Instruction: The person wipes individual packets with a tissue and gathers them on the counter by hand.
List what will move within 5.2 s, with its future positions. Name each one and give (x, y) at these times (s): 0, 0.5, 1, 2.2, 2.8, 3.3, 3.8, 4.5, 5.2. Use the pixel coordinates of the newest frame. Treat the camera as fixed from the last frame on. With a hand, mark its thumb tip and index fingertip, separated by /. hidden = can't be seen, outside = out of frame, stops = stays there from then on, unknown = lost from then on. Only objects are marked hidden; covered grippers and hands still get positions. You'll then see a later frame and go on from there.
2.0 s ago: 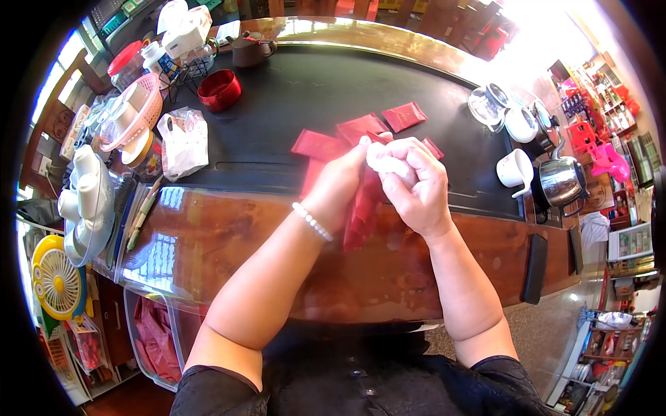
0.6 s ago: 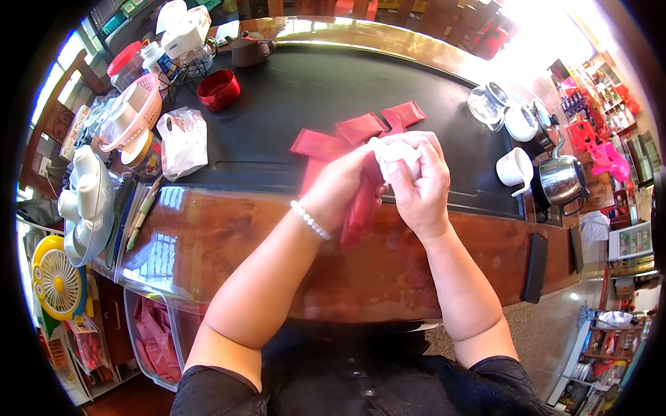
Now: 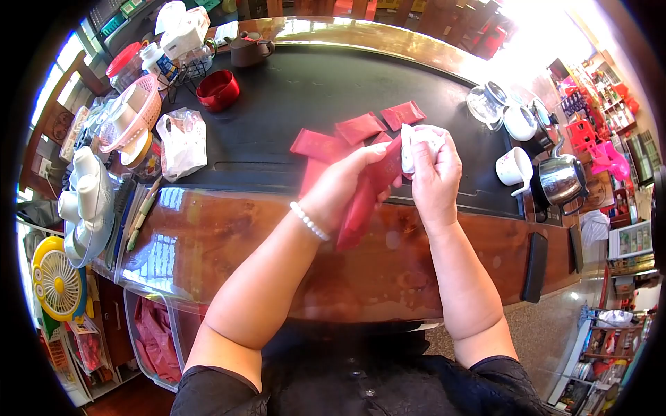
white tissue: (414, 148) (413, 152) (416, 149) (395, 157) (405, 150) (387, 161) (386, 164) (381, 167) (405, 153)
bunch of red packets: (366, 196) (366, 195) (363, 182) (362, 184) (366, 183) (354, 177) (355, 173) (355, 188) (358, 182)
left hand: (379, 144)/(396, 156) (391, 156)/(401, 154) (365, 140)/(375, 140) (357, 142)/(356, 138) (370, 143)/(374, 141) (348, 131)/(356, 139) (341, 127)/(351, 135) (347, 126)/(352, 139) (351, 129)/(360, 143)
right hand: (416, 138)/(415, 134) (417, 142)/(414, 136) (425, 139)/(422, 131) (406, 140)/(399, 138) (412, 139)/(410, 136) (396, 148)/(394, 141) (395, 142)/(390, 138) (382, 163)/(380, 155) (419, 131)/(404, 138)

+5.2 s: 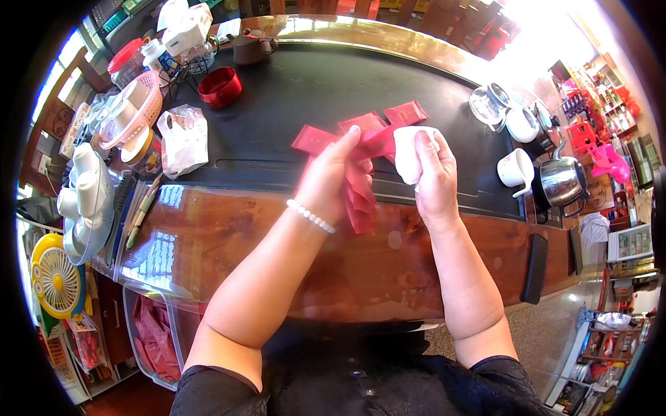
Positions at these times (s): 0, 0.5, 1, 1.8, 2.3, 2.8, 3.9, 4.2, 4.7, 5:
white tissue: (409, 153) (405, 155) (390, 172) (401, 166) (392, 178) (398, 162) (405, 162) (402, 165) (403, 163) (406, 158)
bunch of red packets: (361, 181) (363, 184) (356, 184) (363, 188) (364, 190) (369, 204) (373, 207) (368, 201) (367, 199) (370, 194)
left hand: (355, 128)/(364, 142) (360, 133)/(367, 148) (348, 139)/(352, 127) (363, 142)/(376, 135) (371, 143)/(375, 147) (392, 165)/(404, 157) (395, 177)/(408, 169) (377, 139)/(398, 149) stops
right hand: (423, 131)/(408, 137) (413, 134)/(399, 138) (385, 151)/(379, 148) (401, 143)/(396, 136) (386, 149)/(384, 146) (395, 143)/(394, 133) (404, 143)/(400, 143) (394, 147)/(393, 135) (391, 147)/(394, 137) (411, 136)/(403, 137)

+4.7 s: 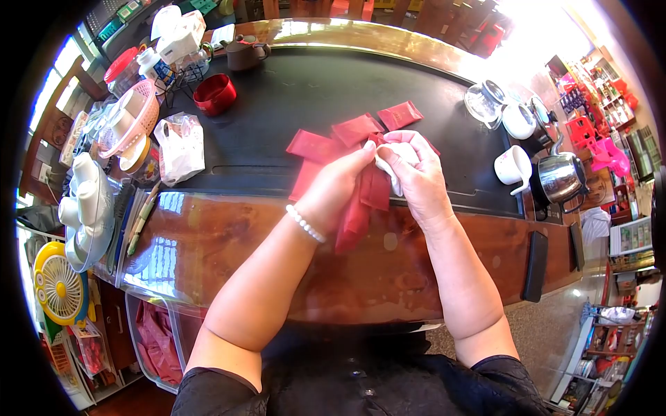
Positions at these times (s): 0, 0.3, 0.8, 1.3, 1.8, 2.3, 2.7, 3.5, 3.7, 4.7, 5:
white tissue: (395, 164) (399, 159) (391, 167) (402, 166) (380, 160) (370, 176) (370, 180) (375, 149) (367, 156) (383, 164) (406, 160)
bunch of red packets: (360, 202) (363, 197) (356, 191) (359, 189) (356, 201) (352, 204) (348, 187) (355, 192) (352, 192) (349, 190) (357, 183)
left hand: (368, 140)/(390, 151) (364, 139)/(388, 148) (352, 132)/(381, 133) (354, 136)/(380, 135) (355, 138)/(379, 140) (347, 137)/(373, 138) (332, 129)/(359, 124) (343, 130)/(368, 128) (337, 128)/(363, 126) (329, 124)/(347, 143) (347, 130)/(359, 143)
right hand: (383, 149)/(386, 139) (403, 137)/(395, 138) (367, 162)/(377, 129) (401, 137)/(402, 135) (371, 165)/(373, 153) (364, 184)/(360, 174) (370, 185)/(363, 178) (376, 156)/(372, 142) (370, 164)/(363, 155) (372, 161)/(377, 151) (397, 140)/(398, 146)

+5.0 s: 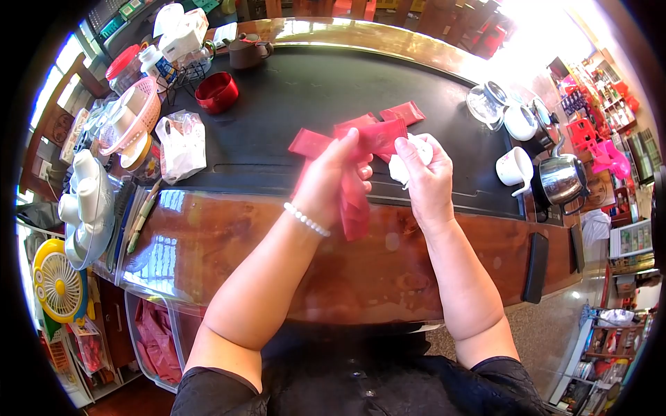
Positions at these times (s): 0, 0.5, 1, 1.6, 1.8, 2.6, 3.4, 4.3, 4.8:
white tissue: (409, 160) (421, 156) (414, 153) (400, 162) (406, 160) (397, 161) (398, 169) (399, 154) (424, 200)
bunch of red packets: (359, 182) (354, 179) (359, 188) (360, 182) (362, 182) (361, 197) (355, 181) (129, 341) (148, 338)
red packet: (386, 155) (386, 155) (386, 155) (386, 155) (386, 155) (386, 155) (386, 155) (386, 155) (394, 206)
left hand: (350, 129)/(362, 142) (348, 134)/(352, 136) (369, 141)/(366, 142) (366, 139)/(368, 145) (378, 150)/(375, 155) (385, 174)/(390, 170) (371, 152)/(376, 155) (137, 322)/(133, 307) (151, 333)/(142, 321)
right hand: (400, 140)/(401, 146) (421, 144)/(420, 142) (413, 135)/(414, 138) (399, 144)/(394, 141) (405, 140)/(400, 139) (391, 145)/(403, 124) (396, 165)/(398, 144) (392, 159)/(396, 137) (433, 182)/(422, 169)

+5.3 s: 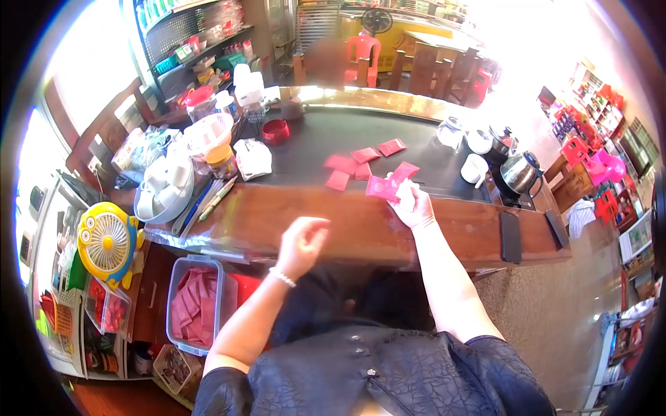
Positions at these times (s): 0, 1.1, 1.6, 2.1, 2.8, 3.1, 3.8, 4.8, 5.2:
white tissue: (405, 193) (402, 156) (390, 141) (405, 143) (379, 150) (387, 149) (380, 144) (379, 157) (395, 150)
red packet: (382, 188) (372, 154) (375, 158) (378, 162) (368, 167) (367, 166) (365, 163) (369, 152) (370, 166)
left hand: (323, 231)/(324, 226) (369, 139)/(380, 136) (374, 156)/(387, 155) (373, 150)/(385, 147) (366, 146)/(380, 141) (377, 150)/(383, 140) (364, 143)/(375, 140) (361, 142)/(374, 136) (366, 150)/(371, 146)
right hand: (407, 183)/(399, 175) (402, 153)/(404, 149) (387, 150)/(390, 138) (402, 143)/(408, 139) (382, 159)/(381, 153) (382, 152)/(386, 147) (380, 159)/(380, 145) (385, 166)/(381, 165) (394, 163)/(398, 148)

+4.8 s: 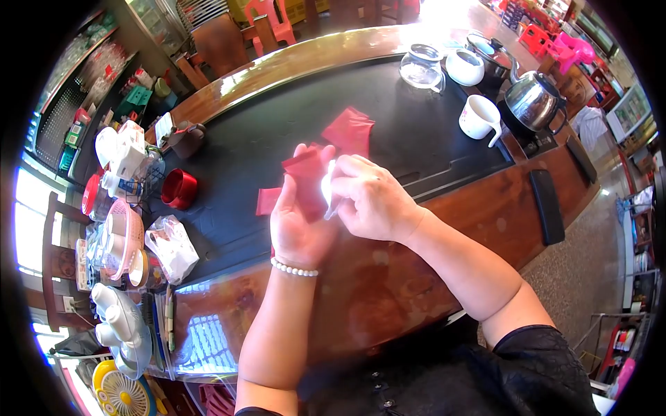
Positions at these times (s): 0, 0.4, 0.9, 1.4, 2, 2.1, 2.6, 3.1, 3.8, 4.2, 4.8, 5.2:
white tissue: (331, 187) (352, 141) (354, 141) (321, 165) (339, 158) (328, 165) (331, 169) (352, 175) (345, 203) (362, 156) (318, 166) (305, 219)
red packet: (309, 181) (322, 201) (327, 208) (331, 221) (331, 223) (327, 222) (325, 218) (323, 214) (316, 215) (313, 215) hidden hidden
red packet: (355, 138) (350, 141) (342, 144) (332, 198) (333, 189) (328, 195) (317, 178) (329, 154) (304, 171) (301, 180) (331, 204) (305, 177)
left hand: (287, 172)/(305, 147) (301, 179)/(309, 161) (307, 176)/(328, 166) (310, 183)/(328, 169) (305, 174)/(325, 161) (306, 176)/(321, 158) (297, 174)/(309, 155) (309, 175)/(310, 161) (283, 170)/(299, 149) (274, 170)/(293, 157) (311, 176)/(331, 161) (280, 174)/(304, 157)
right hand: (347, 198)/(341, 202) (359, 164)/(355, 137) (349, 155)/(349, 139) (340, 176)/(322, 157) (353, 166)/(336, 149) (347, 173)/(327, 157) (328, 190)/(325, 157) (351, 156)/(334, 141) (329, 181)/(318, 185) (350, 147)/(350, 136) (343, 178)/(319, 157) (325, 216)/(314, 218)

